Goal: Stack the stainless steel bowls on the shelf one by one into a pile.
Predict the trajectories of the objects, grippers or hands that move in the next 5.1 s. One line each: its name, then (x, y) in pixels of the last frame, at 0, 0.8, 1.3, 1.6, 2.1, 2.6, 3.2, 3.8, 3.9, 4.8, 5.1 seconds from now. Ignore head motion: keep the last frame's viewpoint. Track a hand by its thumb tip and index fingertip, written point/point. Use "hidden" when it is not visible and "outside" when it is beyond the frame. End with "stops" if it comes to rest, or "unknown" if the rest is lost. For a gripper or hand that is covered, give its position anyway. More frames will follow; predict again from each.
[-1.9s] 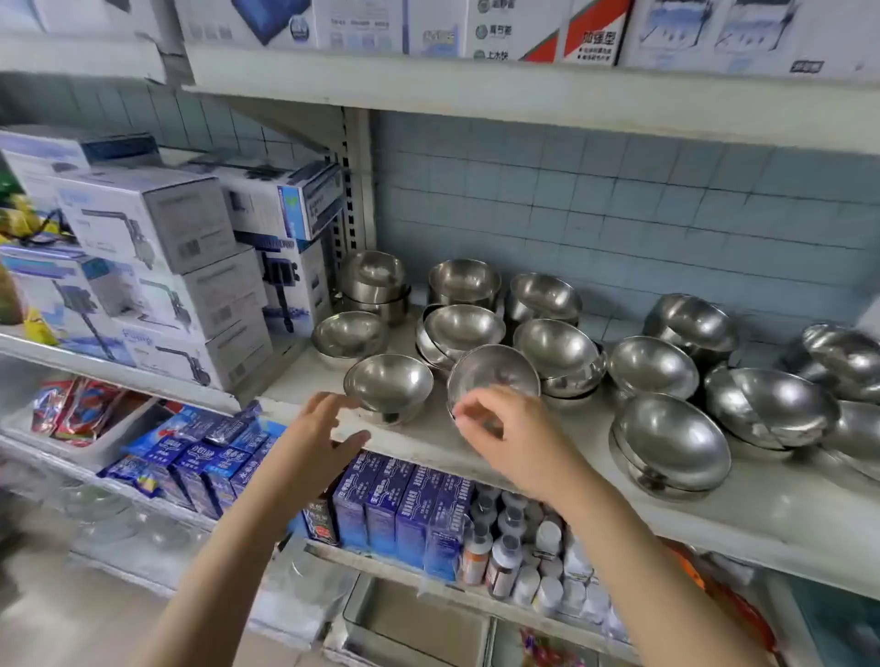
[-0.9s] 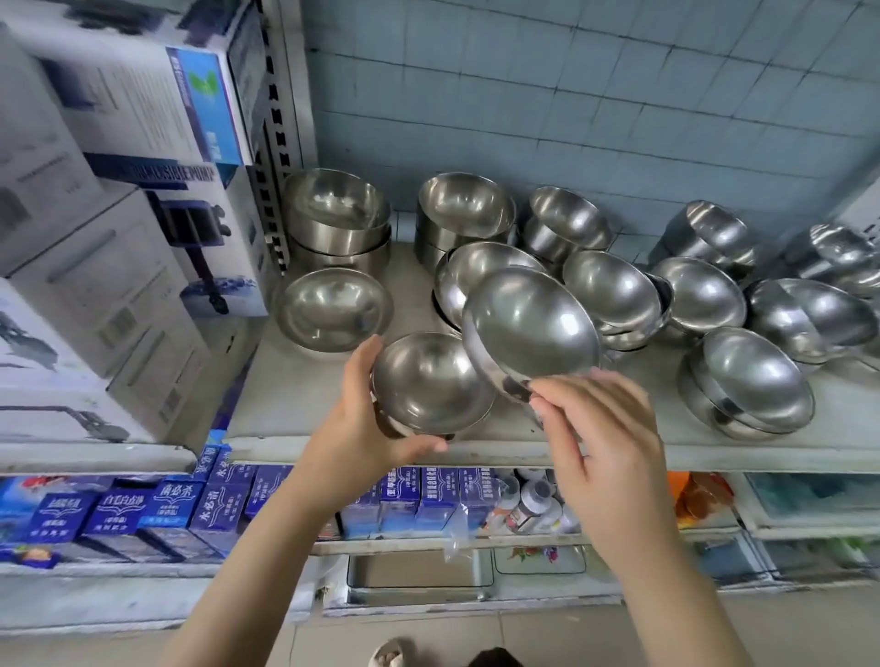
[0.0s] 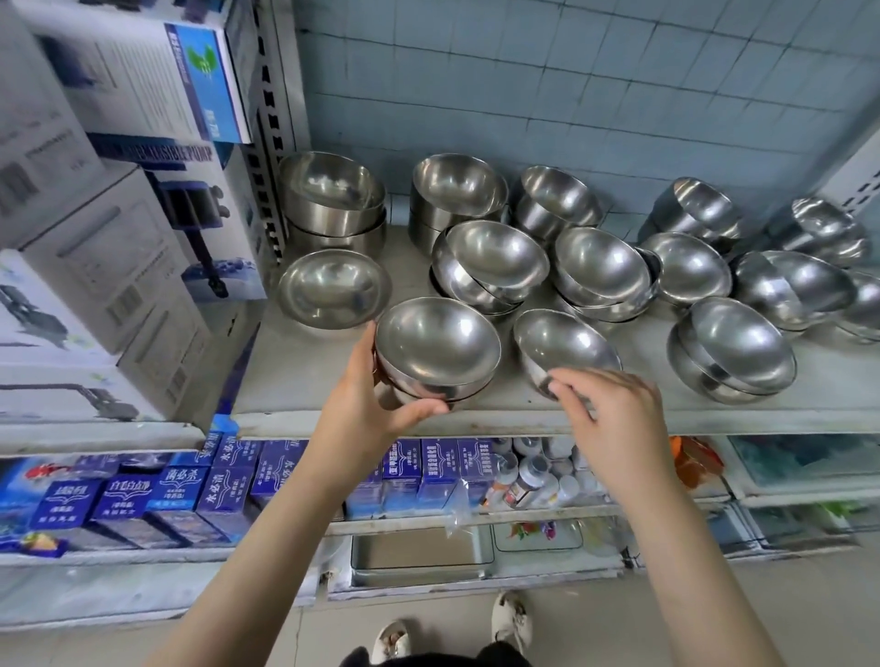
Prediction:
shallow steel bowl: (435, 392) (428, 395) (430, 397) (423, 396) (403, 389) (394, 378) (380, 364) (384, 370) stops
shallow steel bowl: (437, 347) (430, 381) (433, 383) (427, 382) (403, 378) (393, 366) (381, 354) hidden hidden hidden hidden
shallow steel bowl: (565, 353) (438, 327) (440, 328) (433, 327) (406, 363) (394, 353) (382, 342) hidden hidden hidden hidden
shallow steel bowl: (333, 289) (333, 289) (336, 293) (308, 277) (408, 297) (395, 292) (381, 285) (383, 333) (381, 335) hidden hidden
shallow steel bowl: (495, 260) (495, 260) (495, 260) (495, 260) (495, 260) (495, 260) (496, 257) (382, 250) (383, 268) (391, 275) (383, 274)
left hand: (450, 408)/(397, 317) (445, 406)/(391, 317) (359, 341)/(308, 280) (322, 320)/(282, 266) (393, 355)/(354, 238) (391, 364)/(304, 239) (391, 363)/(342, 279) (391, 366)/(339, 296) (388, 365)/(337, 296) (379, 374)/(338, 299) (381, 374)/(339, 303)
right hand: (557, 384)/(548, 376) (464, 374)/(446, 353) (438, 412)/(480, 327) (440, 406)/(464, 337) (415, 397)/(436, 335) (408, 387)/(428, 314) (511, 301)/(499, 283) (428, 292)/(410, 280) (422, 308)/(400, 293) (417, 357)/(423, 302) (417, 352)/(424, 297)

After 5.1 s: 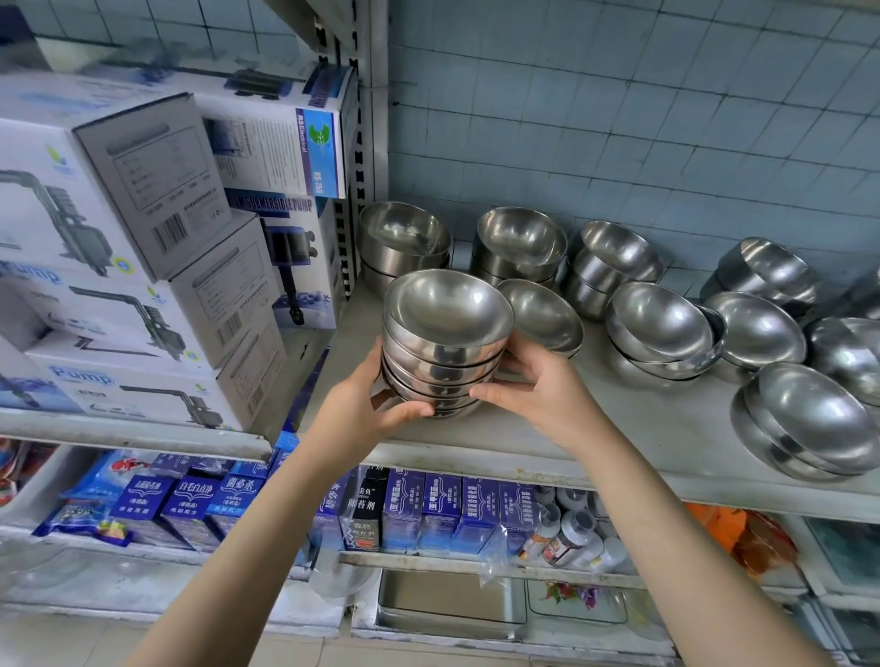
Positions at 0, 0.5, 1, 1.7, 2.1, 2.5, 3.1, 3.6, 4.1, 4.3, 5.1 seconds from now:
shallow steel bowl: (437, 410) (397, 403) stops
shallow steel bowl: (447, 315) (402, 309) (394, 308) stops
nested pair of shallow steel bowls: (540, 318) (540, 318) (540, 318) (567, 343) (555, 343) (555, 344) (549, 382) (549, 383) (546, 383) (548, 383) (537, 387)
shallow steel bowl: (657, 323) (657, 323) (657, 323) (657, 323) (663, 324) (675, 317) (551, 327) (537, 327) (536, 327) (538, 328) (536, 367)
shallow steel bowl: (683, 364) (683, 364) (683, 364) (683, 364) (683, 364) (683, 364) (683, 364) (683, 364) (681, 346) (692, 284) (557, 317)
shallow steel bowl: hidden hidden hidden hidden hidden (822, 369) (822, 369) (822, 369) (822, 369) (822, 369) (676, 349)
left hand: (437, 408)/(402, 338) (398, 406)/(357, 345) (541, 435)/(479, 356) (545, 402)/(485, 336) (538, 403)/(485, 337) (541, 404)/(486, 336) stops
right hand: (472, 390)/(481, 339) (432, 384)/(450, 309) (569, 365)/(564, 327) (575, 378)/(556, 356) (662, 367)/(659, 357) (679, 354)/(681, 338) (582, 371)/(565, 364) (633, 362)/(636, 325) (696, 352)/(689, 348) (701, 319)/(697, 314) (652, 384)/(653, 357)

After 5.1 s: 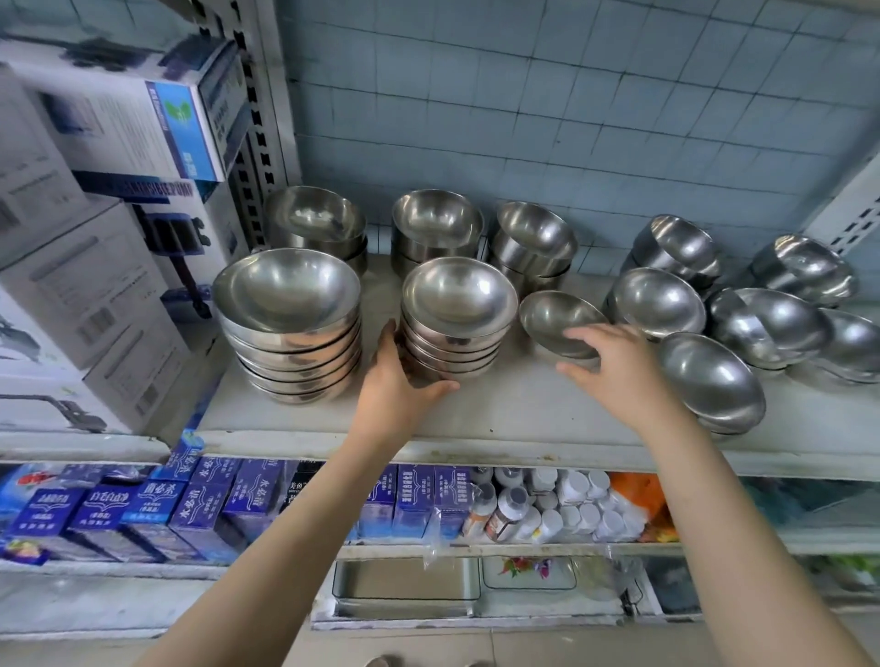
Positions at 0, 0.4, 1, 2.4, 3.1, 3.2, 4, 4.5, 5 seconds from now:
shallow steel bowl: (459, 300) (454, 302) (435, 338) hidden hidden hidden hidden hidden hidden
shallow steel bowl: (561, 326) (567, 261) (456, 287) (444, 290) stops
nested pair of shallow steel bowls: (712, 384) (712, 384) (712, 384) (680, 383) (574, 345) (577, 345) (577, 386) stops
shallow steel bowl: (657, 304) (657, 304) (657, 304) (657, 304) (662, 309) (660, 315) (588, 338) (581, 339) (579, 338)
shallow steel bowl: hidden hidden (649, 334) (649, 334) (649, 334) (649, 334) (649, 334) (649, 334) (680, 311)
left hand: (460, 385)/(400, 321) (458, 386)/(407, 324) (456, 388)/(411, 327) (690, 443)/(646, 354) (603, 395)/(534, 349) (608, 394)/(535, 348) (607, 396)/(531, 350) (609, 394)/(538, 354) (609, 396)/(529, 339)
right hand: (560, 361)/(562, 336) (579, 310)/(576, 296) (482, 345)/(509, 258) (717, 432)/(735, 356) (665, 353)/(666, 347) (674, 344)/(675, 341) (642, 367)/(635, 357) (671, 353)/(664, 327) (702, 327)/(696, 319)

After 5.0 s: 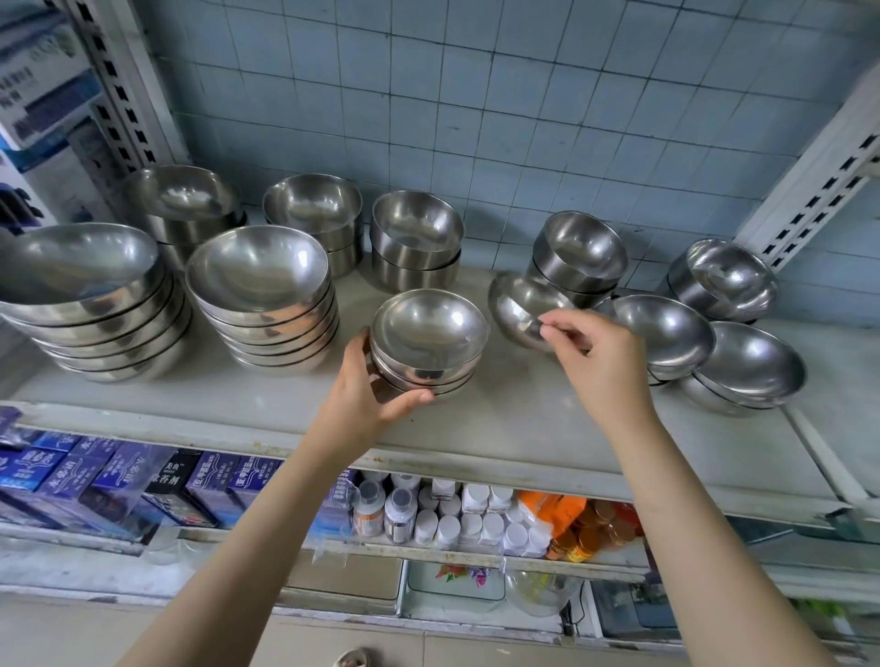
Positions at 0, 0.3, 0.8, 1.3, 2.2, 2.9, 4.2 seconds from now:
nested pair of shallow steel bowls: (424, 384) (423, 387) (444, 388) (466, 382) (471, 388) (473, 387) (416, 371)
shallow steel bowl: (429, 334) (422, 369) (444, 372) (472, 368) hidden hidden hidden
shallow steel bowl: (531, 311) (418, 308) (436, 324) (485, 322) (482, 357) (488, 358) (382, 343)
shallow steel bowl: (663, 333) (663, 333) (663, 333) (644, 336) (493, 303) (489, 304) (432, 291)
left hand: (432, 396)/(376, 332) (425, 394)/(378, 327) (452, 397)/(405, 337) (479, 398)/(429, 331) (478, 396)/(430, 329) (478, 396)/(430, 331) (420, 379)/(388, 323)
right hand: (548, 329)/(541, 320) (464, 344)/(458, 341) (532, 338)/(539, 302) (640, 375)/(640, 355) (524, 343)/(516, 333) (498, 376)/(520, 310) (433, 362)/(470, 293)

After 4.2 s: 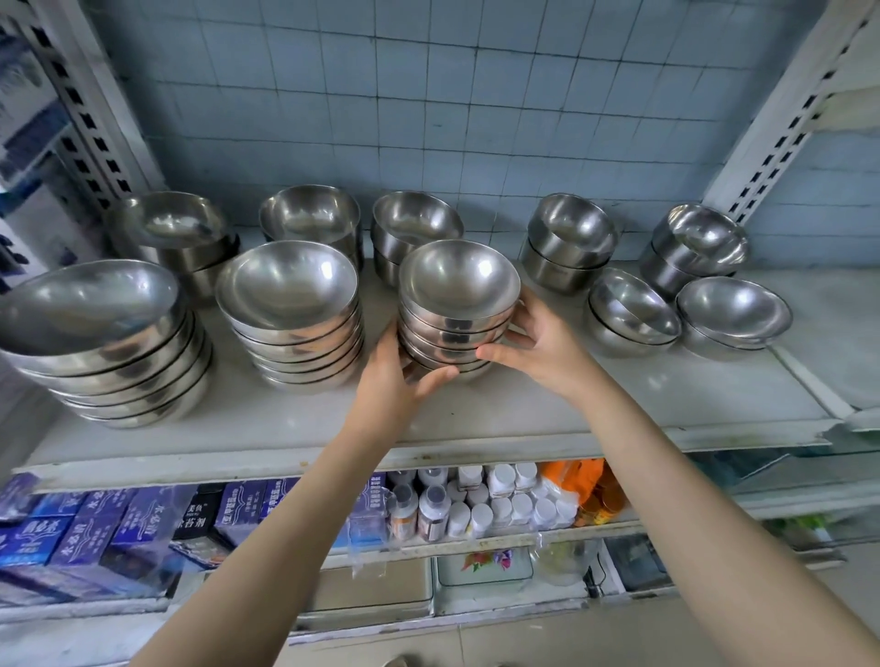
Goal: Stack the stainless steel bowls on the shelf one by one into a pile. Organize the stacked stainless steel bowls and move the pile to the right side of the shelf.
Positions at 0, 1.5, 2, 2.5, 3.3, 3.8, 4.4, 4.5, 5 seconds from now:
nested pair of shallow steel bowls: (633, 312) (630, 314) (590, 341) (588, 365) (596, 363) (595, 367) (565, 368) stops
shallow steel bowl: (734, 309) (751, 306) (653, 281) (609, 312) (601, 326) (609, 347) (580, 349) stops
shallow steel bowl: (715, 345) (715, 345) (715, 345) (715, 345) (664, 270) (615, 300) (573, 303) stops
left hand: (458, 372)/(411, 323) (661, 357)/(589, 301) (622, 371)/(558, 311) (625, 374)/(545, 325) (636, 372)/(551, 321) (634, 374)/(548, 326) (604, 374)/(519, 330) (593, 378)/(517, 328) (585, 399)/(548, 360)
right hand: (474, 353)/(492, 282) (764, 340)/(760, 338) (679, 322)/(668, 321) (640, 353)/(632, 331) (692, 315)/(676, 302) (652, 341)/(634, 322) (617, 336)/(601, 305) (615, 334)/(597, 305) (690, 343)/(669, 326)

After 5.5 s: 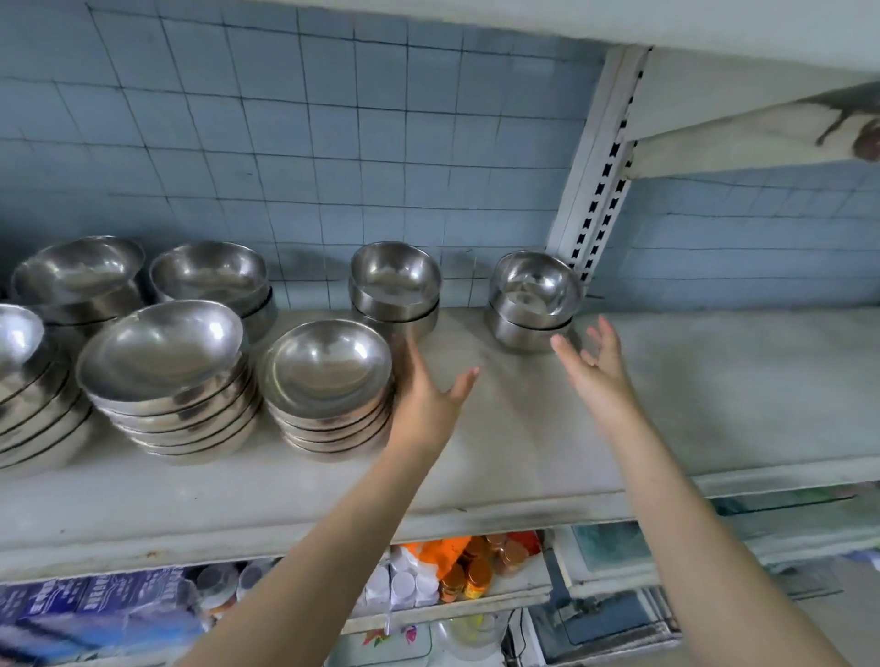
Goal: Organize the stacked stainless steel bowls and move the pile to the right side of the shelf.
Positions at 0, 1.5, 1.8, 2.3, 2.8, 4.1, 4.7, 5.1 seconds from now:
deep steel bowl: (395, 279) (468, 333) (465, 331) (592, 301) (587, 333) (576, 366) (478, 339) (430, 324)
deep steel bowl: (401, 326) (500, 384) (485, 351) (485, 351) (485, 351) (594, 301) (474, 280) (431, 267)
nested pair of deep steel bowls: (533, 300) (592, 365) (587, 366) (571, 390) (570, 402) (565, 400) (474, 374) (425, 358)
left hand: (480, 366)/(407, 321) (505, 381)/(399, 344) (495, 371)/(399, 325) (606, 336)/(539, 283) (616, 376)/(542, 299) (605, 337)/(518, 257) (386, 243)/(316, 195) (308, 264)/(253, 265)
right hand: (553, 338)/(596, 316) (615, 407)/(614, 315) (612, 411)/(627, 308) (564, 428)/(593, 347) (566, 427)/(590, 353) (572, 408)/(597, 336) (473, 383)/(492, 326) (415, 367)/(454, 307)

